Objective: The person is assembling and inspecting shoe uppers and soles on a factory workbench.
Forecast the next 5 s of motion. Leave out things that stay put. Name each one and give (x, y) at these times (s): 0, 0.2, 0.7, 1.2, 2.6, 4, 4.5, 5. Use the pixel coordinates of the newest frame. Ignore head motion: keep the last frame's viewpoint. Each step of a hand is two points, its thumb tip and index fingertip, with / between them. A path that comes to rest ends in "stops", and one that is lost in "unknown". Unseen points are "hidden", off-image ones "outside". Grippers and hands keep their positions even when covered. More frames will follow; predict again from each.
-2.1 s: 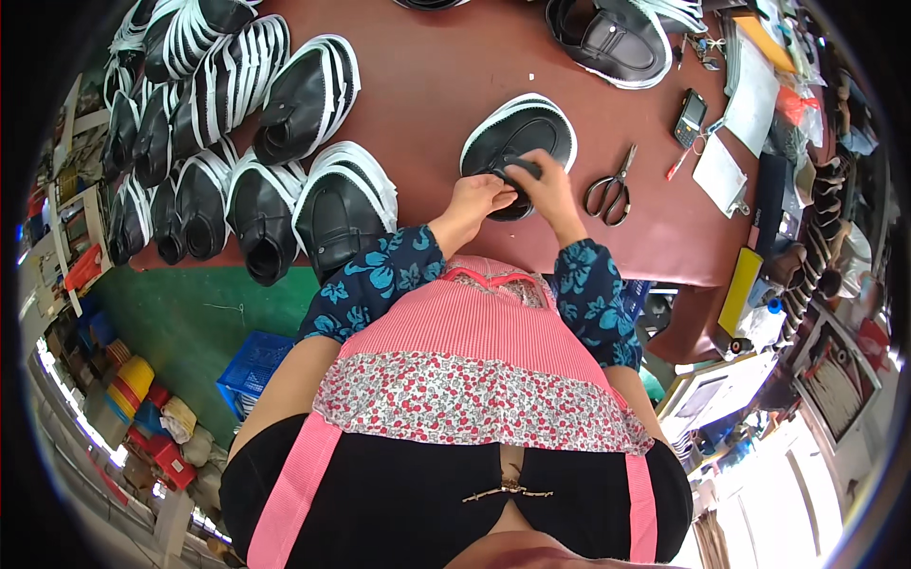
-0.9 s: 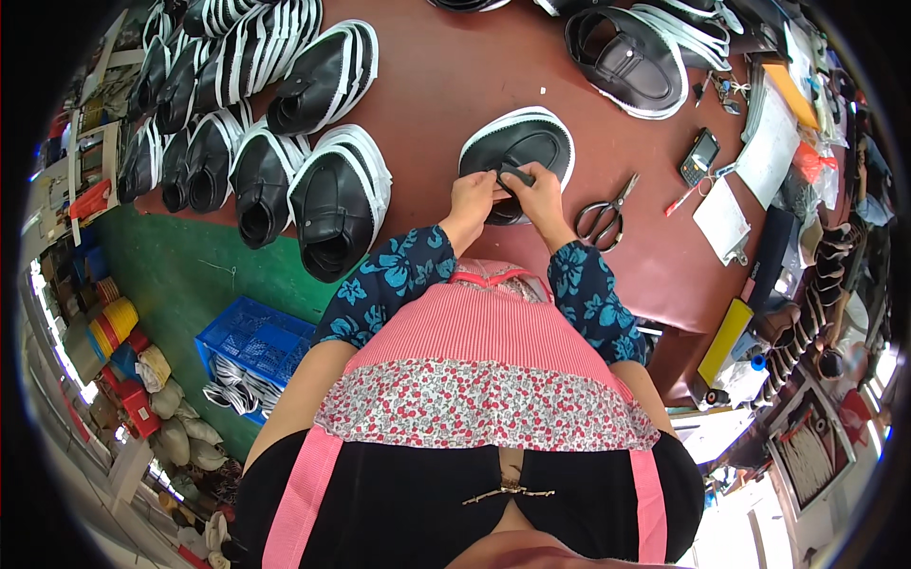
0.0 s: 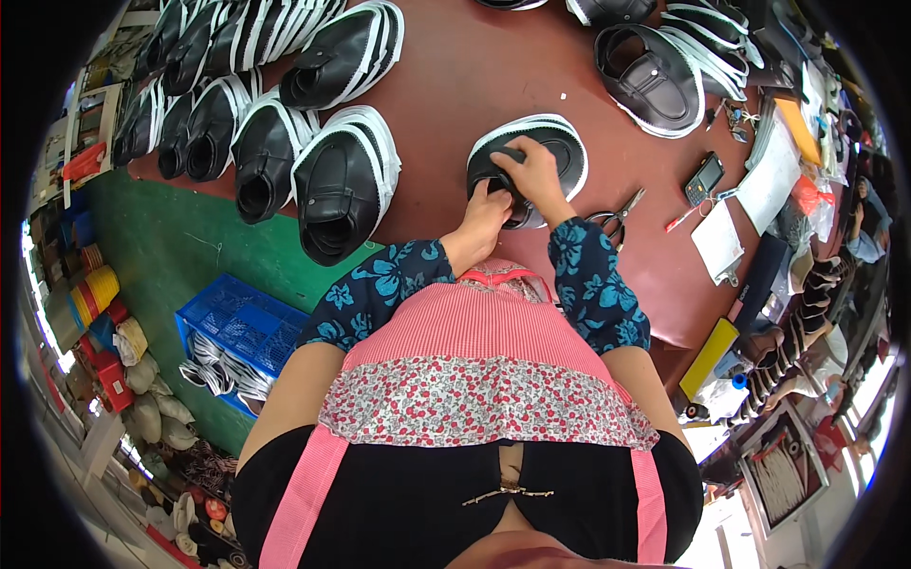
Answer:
small dark gray rubbing pad: (511, 154) (497, 164) (504, 152) (541, 145) (581, 240) (578, 211) (555, 157) (435, 76)
black shoe upper with white edging: (527, 171) (526, 176) (525, 187) (527, 183) (506, 173) (332, 173) (334, 171) (333, 181)
black shoe upper with white edging: hidden hidden hidden hidden (562, 195) (539, 170) (523, 146) (318, 63)
left hand: (507, 192)/(508, 186) (491, 180)/(497, 173) (470, 163)/(484, 171) (481, 163)/(498, 172) (498, 223)/(495, 218) (354, 230)/(332, 224) (359, 215)/(339, 203) (287, 123)/(284, 112)
right hand: (497, 156)/(507, 149) (488, 169)/(492, 158) (492, 152)/(503, 147) (529, 145)/(540, 143) (582, 234)/(578, 235) (582, 200)/(576, 200) (547, 152)/(543, 148) (421, 77)/(431, 71)

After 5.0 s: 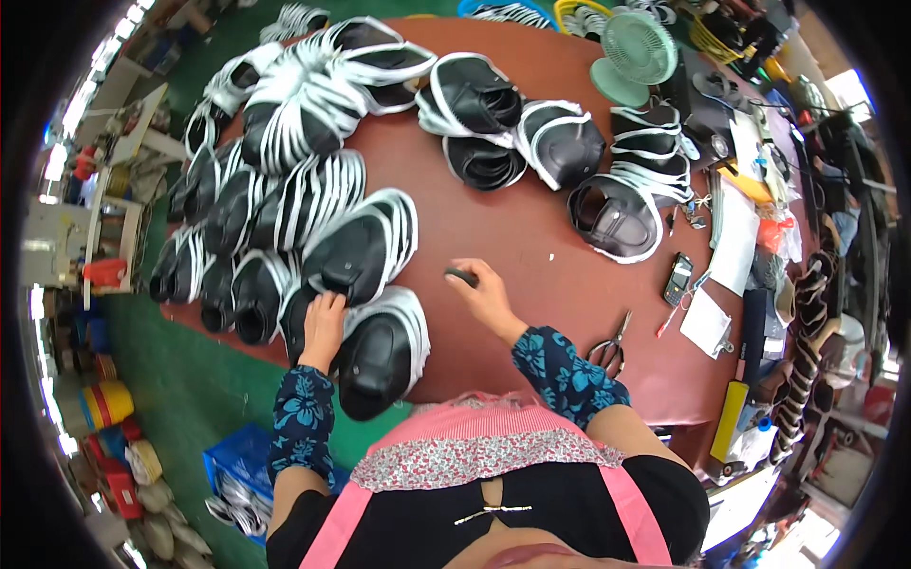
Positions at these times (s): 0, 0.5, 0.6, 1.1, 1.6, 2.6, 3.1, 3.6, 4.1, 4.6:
small dark gray rubbing pad: (461, 275) (548, 295) (547, 286) (542, 292) (585, 331) (552, 340) (548, 342) (541, 323) (529, 342) (524, 340)
black shoe upper with white edging: (474, 94) (474, 94) (466, 94) (451, 123) (512, 321) (505, 318) (507, 315) (505, 314) (519, 315) (522, 313)
left hand: (344, 310)/(341, 300) (525, 147)/(519, 107) (509, 129)/(499, 96) (489, 168)/(465, 141) (513, 385)/(514, 365) (517, 344)/(523, 349) (517, 340)/(524, 351) (517, 347)/(526, 349) (505, 345)/(524, 348) (508, 343)/(527, 346)
right hand: (452, 277)/(457, 270) (547, 281)/(543, 285) (553, 274)/(549, 277) (547, 278)/(543, 282) (589, 320)/(584, 323) (543, 338)/(551, 339) (539, 338)/(547, 340) (530, 320)/(538, 319) (523, 345)/(536, 342) (521, 344)/(537, 345)

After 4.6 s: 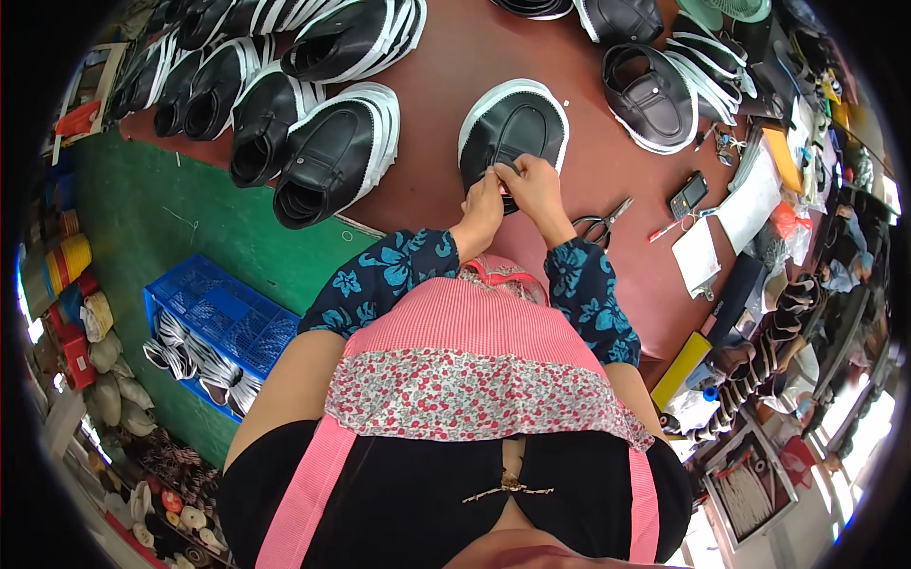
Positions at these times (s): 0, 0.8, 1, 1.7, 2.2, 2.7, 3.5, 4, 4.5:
small dark gray rubbing pad: (508, 168) (531, 186) (521, 177) (542, 184) (547, 199) (565, 175) (566, 149) (560, 154) (564, 170)
black shoe upper with white edging: (512, 144) (520, 153) (519, 149) (509, 146) (508, 144) (419, 153) (466, 144) (435, 132) (365, 38)
left hand: (487, 169)/(507, 183) (497, 173)/(511, 190) (491, 169)/(509, 188) (506, 160)/(516, 179) (521, 173)/(517, 186) (422, 148)/(435, 145) (502, 167)/(494, 160) (438, 140)/(426, 150) (343, 56)/(333, 42)
right hand: (504, 170)/(522, 179) (517, 180)/(534, 190) (516, 178)/(533, 186) (537, 184)/(544, 195) (541, 194)/(547, 205) (564, 168)/(559, 179) (559, 140)/(563, 154) (564, 141)/(557, 155) (560, 161)/(560, 175)

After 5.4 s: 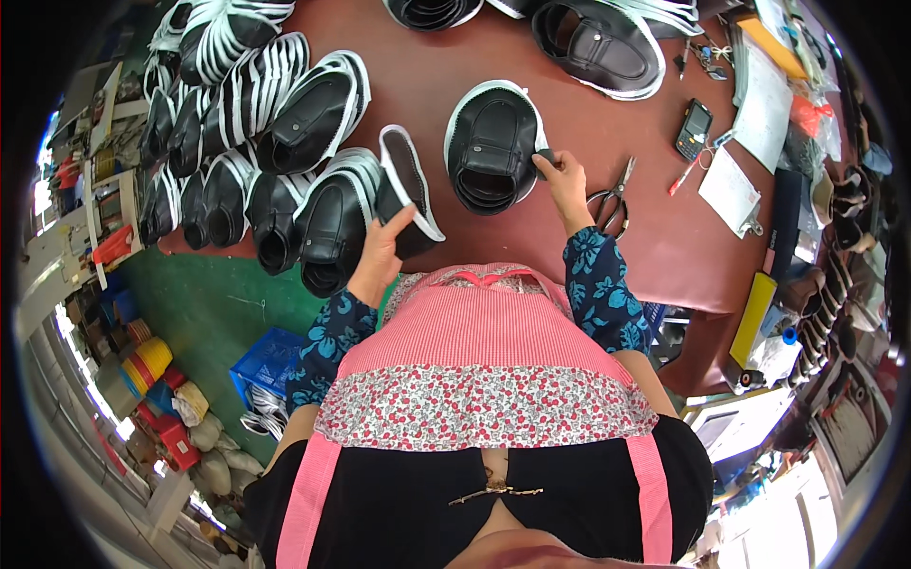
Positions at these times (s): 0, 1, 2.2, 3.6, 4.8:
small dark gray rubbing pad: (545, 161) (535, 123) (562, 164) (567, 198) (575, 198)
black shoe upper with white edging: (406, 192) (431, 160) (329, 227) stops
black shoe upper with white edging: (494, 147) (494, 147) (494, 147) (500, 191) (512, 198)
left hand: (408, 209)/(412, 198) (484, 156)/(486, 165) (350, 267)/(338, 263) (468, 196)/(450, 187) (467, 214)/(474, 214)
right hand: (537, 156)/(542, 162) (523, 114)/(539, 117) (553, 153)/(554, 161) (574, 206)/(583, 196) (605, 212)/(605, 220)

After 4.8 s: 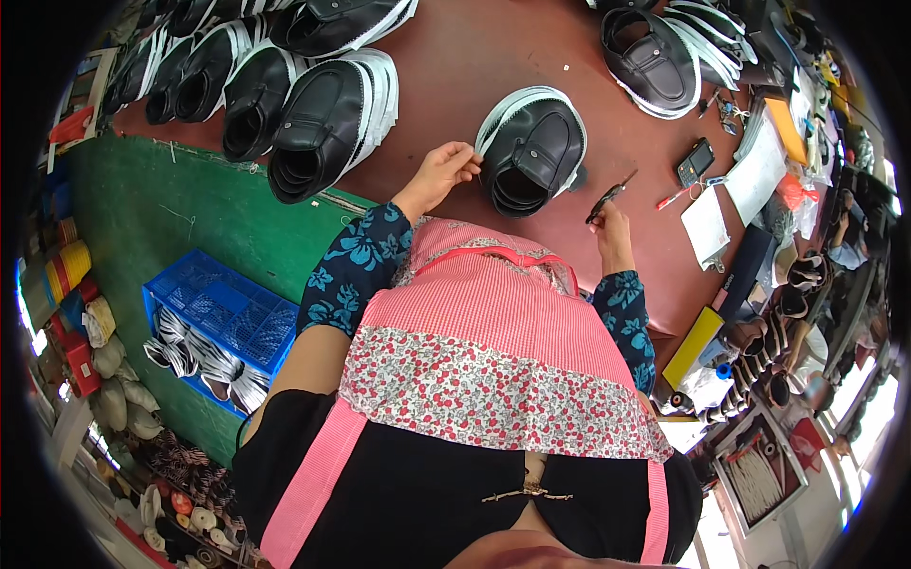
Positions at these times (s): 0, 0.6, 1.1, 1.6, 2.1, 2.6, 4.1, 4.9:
black-handled scissors: (609, 199) (502, 161) (595, 141) (628, 241) stops
small dark gray rubbing pad: (576, 176) (576, 176) (576, 176) (576, 176) (523, 145) (517, 171) (549, 192) (558, 201)
black shoe upper with white edging: (532, 151) (532, 151) (532, 151) (539, 153) (542, 142) (539, 145) (512, 133) (518, 135)
left hand: (474, 154)/(479, 158) (455, 158)/(455, 158) (448, 169)/(448, 157) (501, 159)/(514, 169) (503, 147)/(521, 158) (501, 150)/(517, 161) (540, 167)/(540, 166) (535, 159)/(533, 156)
right hand: (599, 202)/(596, 209) (524, 167)/(519, 152) (593, 153)/(607, 138) (586, 198)/(597, 200) (515, 140)/(527, 148) (516, 168)/(524, 179) (548, 183)/(543, 194) (561, 194)/(550, 208)

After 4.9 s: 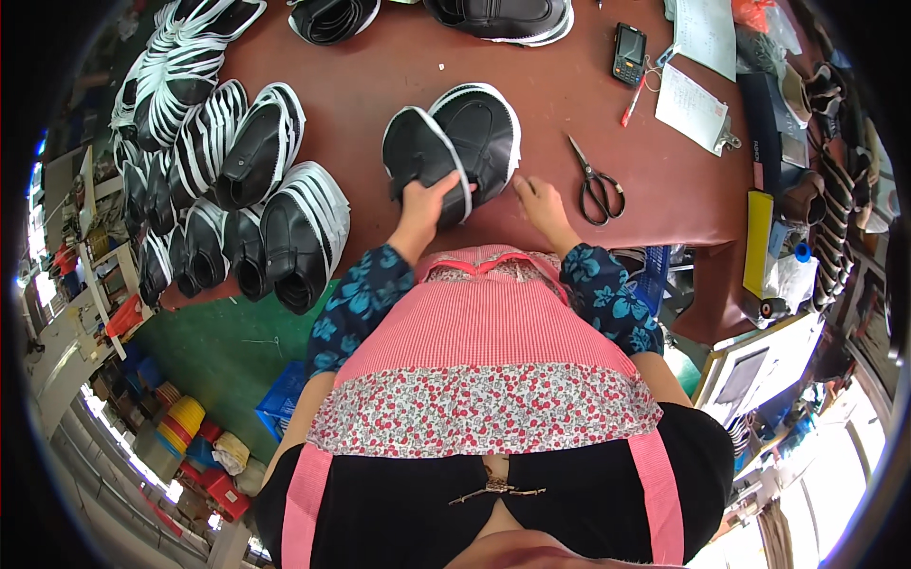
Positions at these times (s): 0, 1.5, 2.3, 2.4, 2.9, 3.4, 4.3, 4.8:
small dark gray rubbing pad: (521, 186) (448, 174) (559, 149) stops
black shoe upper with white edging: (424, 164) (390, 206) (364, 108) (369, 130) (387, 192) stops
black shoe upper with white edging: (480, 137) (407, 177) hidden hidden hidden hidden hidden hidden
black shoe upper with white edging: hidden (470, 133) (470, 133) (470, 133) (464, 132) (253, 145) (257, 118) (263, 136)
nested stack of black shoe uppers: hidden hidden hidden hidden hidden (338, 0) (338, 0) (347, 26)
left hand: (455, 172)/(460, 167) (420, 227)/(423, 214) (392, 139)/(368, 128) (396, 170)/(374, 159) (483, 201)/(474, 188) (260, 212)/(258, 198) (295, 109)/(281, 108) (380, 40)/(366, 36)
right hand: (517, 180)/(519, 196) (449, 164)/(438, 176) (559, 134)/(554, 148) stops

